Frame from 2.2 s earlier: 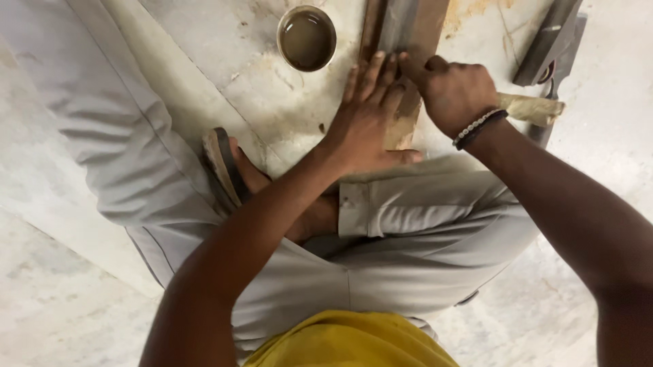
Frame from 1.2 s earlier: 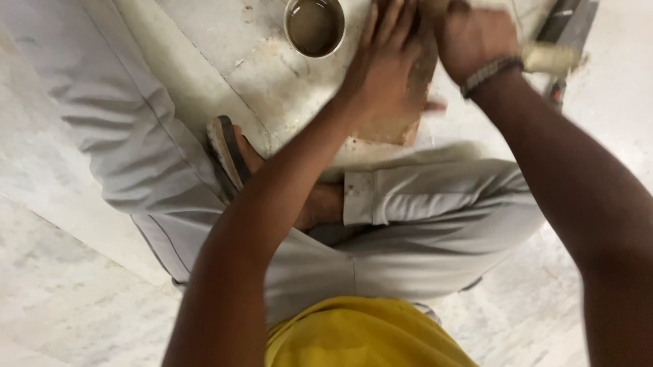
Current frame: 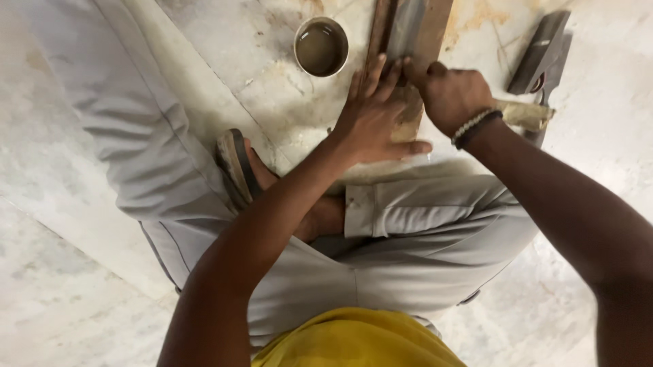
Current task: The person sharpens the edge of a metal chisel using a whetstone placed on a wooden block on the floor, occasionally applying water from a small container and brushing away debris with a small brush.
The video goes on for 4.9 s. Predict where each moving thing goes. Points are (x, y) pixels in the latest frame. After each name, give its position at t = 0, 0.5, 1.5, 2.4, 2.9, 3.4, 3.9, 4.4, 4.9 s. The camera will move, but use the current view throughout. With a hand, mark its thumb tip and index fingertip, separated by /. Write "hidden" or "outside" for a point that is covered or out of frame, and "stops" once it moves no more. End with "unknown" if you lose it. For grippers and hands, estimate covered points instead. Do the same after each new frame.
narrow chisel with green collar and pale handle: (473, 103) (472, 105) (467, 109) (467, 77) (470, 74) (480, 55) (402, 146) (418, 140) (424, 140)
left hand: (429, 147)/(406, 87) (430, 148)/(409, 105) (427, 146)/(398, 101) (433, 110)/(400, 89) (435, 117)/(408, 80) (448, 93)/(421, 49) (400, 136)/(387, 109) (422, 139)/(407, 104) (433, 111)/(428, 95)
right hand: (431, 82)/(415, 61) (431, 85)/(410, 63) (426, 88)/(404, 67) (424, 60)/(411, 37) (422, 61)/(410, 40) (442, 21)/(445, 16) (415, 96)/(398, 124) (432, 104)/(408, 141) (426, 109)/(404, 143)

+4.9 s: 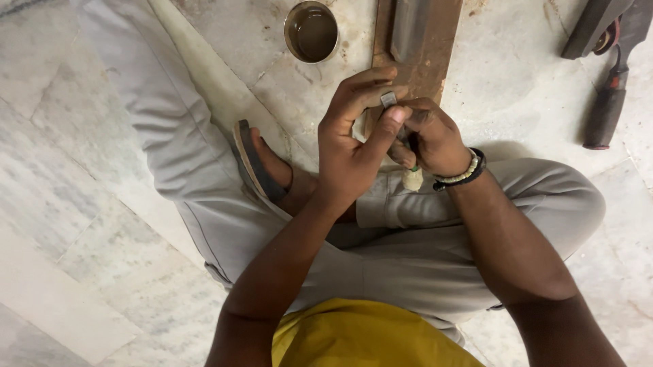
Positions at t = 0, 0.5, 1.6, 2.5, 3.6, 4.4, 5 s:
narrow chisel with green collar and pale handle: (402, 143) (403, 150) (404, 154) (428, 104) (463, 74) (433, 105) (421, 123)
left hand: (400, 112)/(395, 94) (360, 92)/(381, 92) (367, 126)/(361, 114) (415, 160)/(411, 125) (469, 186)/(436, 121) (411, 162)/(418, 181) (421, 170)/(413, 177)
right hand: (408, 106)/(394, 143) (398, 117)/(376, 145) (387, 125)/(367, 151) (465, 58)/(430, 59) (447, 66)/(444, 61) (461, 76)/(415, 93) (428, 118)/(412, 112)

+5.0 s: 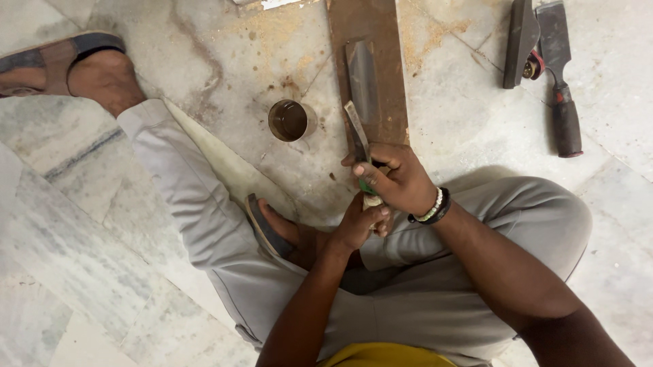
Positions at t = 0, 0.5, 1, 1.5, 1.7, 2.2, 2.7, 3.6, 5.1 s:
narrow chisel with green collar and pale handle: (367, 171) (369, 164) (356, 168) (410, 165) (441, 120) (375, 146) (416, 103) (391, 143) (391, 157)
left hand: (386, 208)/(383, 215) (360, 202)/(391, 209) (367, 193)/(383, 195) (439, 185)/(467, 199) (443, 193)/(464, 186) (473, 180)/(446, 166) (521, 106)/(489, 87) (393, 200)/(375, 176) (413, 207)/(413, 193)
right hand: (356, 168)/(349, 165) (366, 140)/(349, 164) (373, 155)/(358, 118) (375, 138)/(372, 131) (412, 106)/(399, 116) (338, 141)/(350, 119) (379, 100)/(382, 96) (411, 107)/(384, 111) (375, 141)/(363, 152)

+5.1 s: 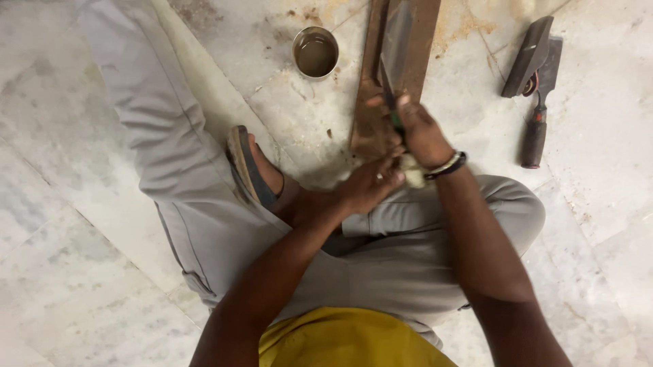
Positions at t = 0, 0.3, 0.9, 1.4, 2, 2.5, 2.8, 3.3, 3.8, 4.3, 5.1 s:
narrow chisel with green collar and pale handle: (398, 122) (462, 84) (468, 67) (466, 87) (473, 82) (475, 82) (466, 84) (468, 72) (467, 74) (446, 108) (462, 101)
left hand: (402, 178)/(397, 166) (384, 97)/(367, 82) (392, 63)/(366, 64) (394, 67)/(367, 65) (411, 131)/(408, 95) (404, 119)/(393, 108) (407, 138)/(400, 118) (387, 128)/(374, 122) (386, 120)/(372, 114) (387, 115)/(373, 108) (393, 150)/(391, 134)
right hand: (398, 98)/(376, 108) (421, 71)/(424, 72) (415, 70)/(436, 80) (403, 68)/(415, 72) (414, 66)/(424, 68) (417, 74)/(420, 70) (417, 81)/(401, 60) (421, 60)/(402, 44) (427, 60)/(408, 47) (411, 82)/(398, 66) unknown

